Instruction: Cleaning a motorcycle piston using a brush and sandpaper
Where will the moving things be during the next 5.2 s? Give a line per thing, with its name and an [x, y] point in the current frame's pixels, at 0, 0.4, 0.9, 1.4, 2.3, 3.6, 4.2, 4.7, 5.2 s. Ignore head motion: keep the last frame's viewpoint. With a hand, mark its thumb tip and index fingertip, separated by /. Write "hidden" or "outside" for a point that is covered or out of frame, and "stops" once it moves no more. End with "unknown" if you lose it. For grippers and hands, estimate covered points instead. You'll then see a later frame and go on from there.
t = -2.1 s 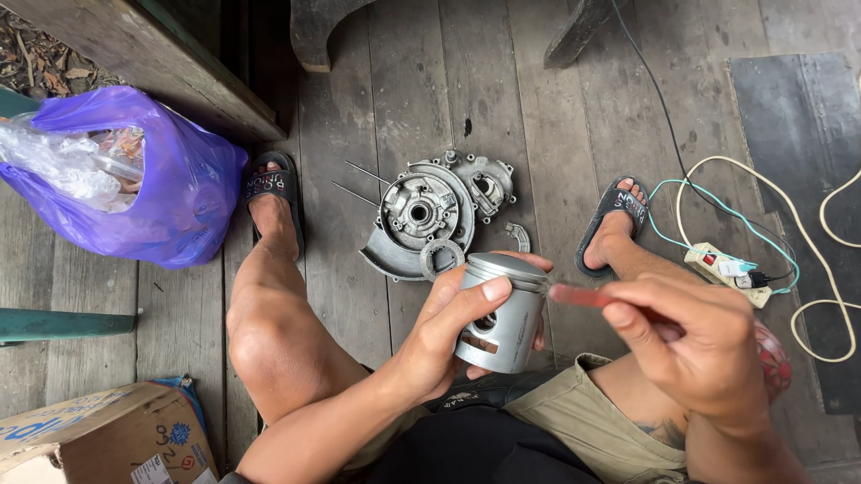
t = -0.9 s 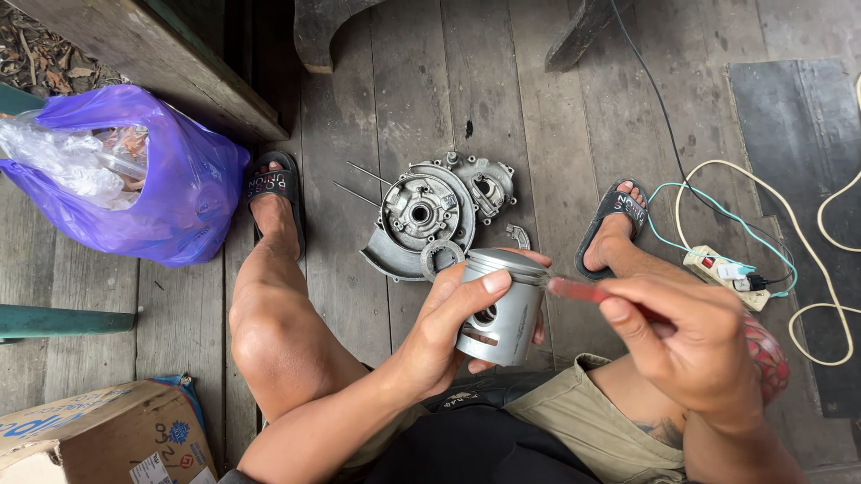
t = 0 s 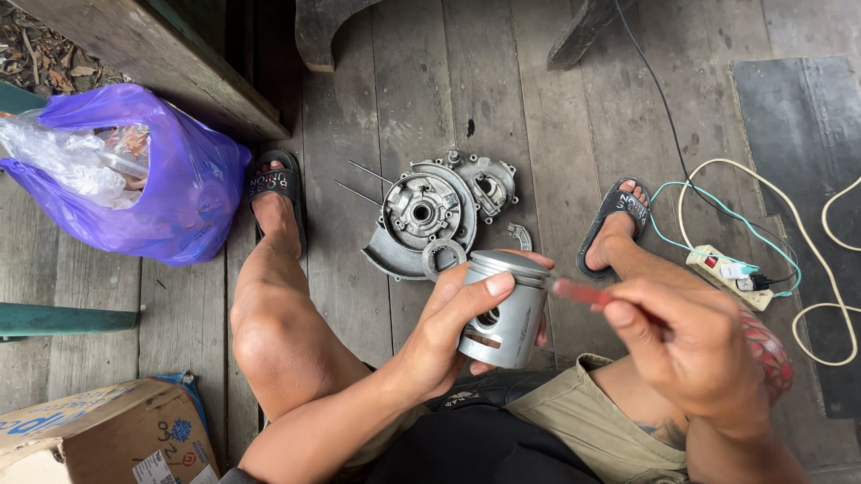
silver motorcycle piston: [503, 308] [501, 307] [498, 307] [501, 306] [503, 309] [499, 304] [477, 327] [490, 357] [460, 352]
red-handled brush: [605, 300] [564, 363] [579, 314] [601, 306] [605, 300] [593, 314] [568, 342] [565, 352] [548, 394]
left hand: [499, 279]/[550, 268] [498, 277]/[548, 263] [495, 276]/[544, 263] [498, 278]/[546, 265] [501, 280]/[547, 270] [497, 276]/[541, 264] [468, 299]/[531, 282] [480, 319]/[525, 366] [441, 325]/[504, 299]
right hand: [603, 310]/[600, 308] [568, 372]/[572, 380] [585, 331]/[590, 339] [602, 317]/[610, 327] [603, 312]/[608, 321] [598, 329]/[591, 309] [571, 365]/[572, 330] [569, 380]/[579, 360] [545, 415]/[550, 395]

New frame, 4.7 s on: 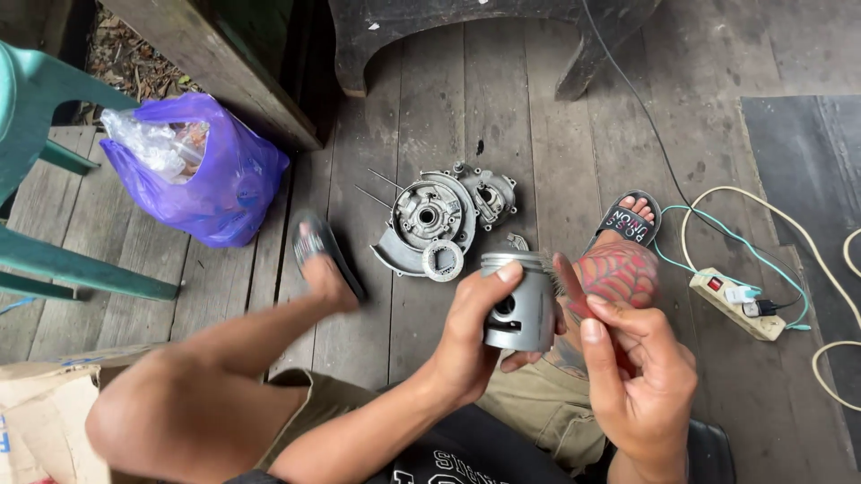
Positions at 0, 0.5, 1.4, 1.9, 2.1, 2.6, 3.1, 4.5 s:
silver motorcycle piston: [518, 301] [492, 300] [527, 193] [501, 211] [501, 208] [496, 208] [496, 225] [522, 218]
red-handled brush: [584, 307] [570, 342] [620, 230] [594, 206] [569, 239] [571, 220] [577, 236] [564, 235]
left hand: [508, 267]/[549, 309] [475, 274]/[527, 256] [504, 158]/[571, 140] [481, 177]/[537, 179] [482, 175]/[538, 179] [477, 173]/[532, 180] [479, 191]/[537, 195] [541, 239]/[503, 168]
right hand: [589, 331]/[596, 312] [569, 361]/[572, 341] [615, 246]/[627, 232] [596, 225]/[592, 204] [575, 259]/[564, 243] [576, 237]/[568, 219] [589, 254]/[575, 233] [580, 251]/[572, 236]

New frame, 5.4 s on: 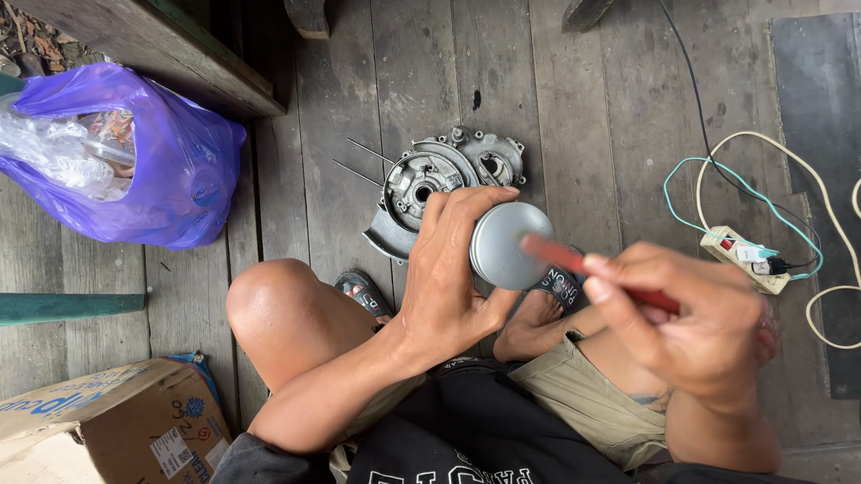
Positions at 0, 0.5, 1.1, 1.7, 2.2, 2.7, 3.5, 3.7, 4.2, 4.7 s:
silver motorcycle piston: [510, 247] [503, 256] [513, 280] [479, 278] [506, 284] [529, 258] [509, 234] [509, 243] [500, 273] [491, 263]
red-handled brush: [599, 273] [602, 252] [604, 272] [607, 273] [601, 282] [637, 255] [592, 277] [597, 282] [605, 266] [547, 312]
left hand: [522, 268]/[511, 194] [538, 292]/[516, 202] [530, 297]/[556, 238] [458, 269]/[545, 234] [527, 311]/[546, 240] [549, 292]/[513, 188] [519, 267]/[514, 184] [518, 280]/[516, 191] [497, 257]/[546, 217] [471, 216]/[541, 222]
right hand: [597, 283]/[596, 272] [598, 270]/[607, 248] [596, 288]/[609, 272] [603, 289]/[608, 273] [601, 294]/[612, 285] [630, 263]/[642, 245] [590, 289]/[590, 279] [591, 299]/[593, 284] [597, 279]/[606, 265] [560, 327]/[556, 319]

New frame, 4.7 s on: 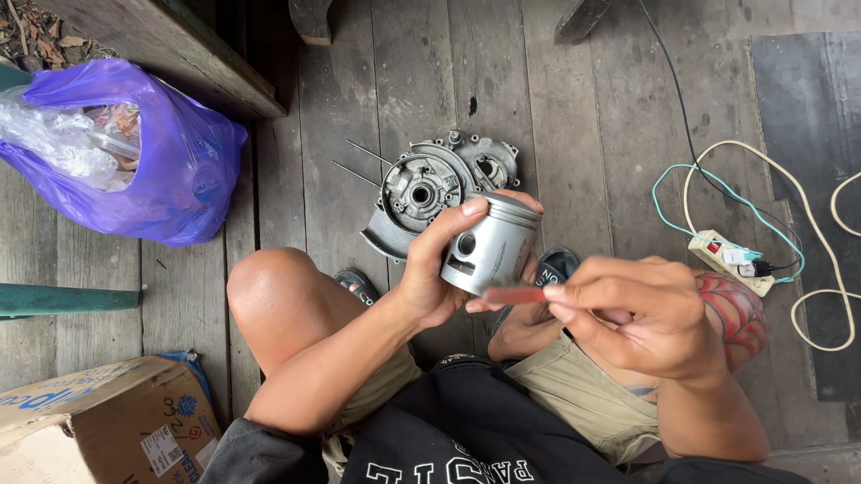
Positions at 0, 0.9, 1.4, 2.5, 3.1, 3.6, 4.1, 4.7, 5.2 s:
silver motorcycle piston: [491, 246] [494, 252] [491, 254] [492, 264] [493, 270] [459, 281] [499, 266] [501, 230] [497, 229]
red-handled brush: [545, 294] [542, 307] [602, 254] [600, 258] [595, 261] [617, 241] [606, 268] [567, 268] [576, 270]
left hand: [472, 199]/[539, 207] [480, 213]/[539, 213] [479, 212]/[537, 212] [481, 231]/[537, 220] [480, 243]/[537, 224] [407, 257]/[520, 228] [522, 317]/[524, 206] [523, 254]/[513, 178] [519, 253]/[504, 178]
right hand: [558, 310]/[554, 300] [558, 321]/[563, 320] [597, 267]/[598, 253] [591, 270]/[595, 261] [587, 274]/[592, 268] [611, 254]/[617, 241] [604, 281]/[615, 269] [567, 284]/[569, 276] [572, 282]/[573, 274]

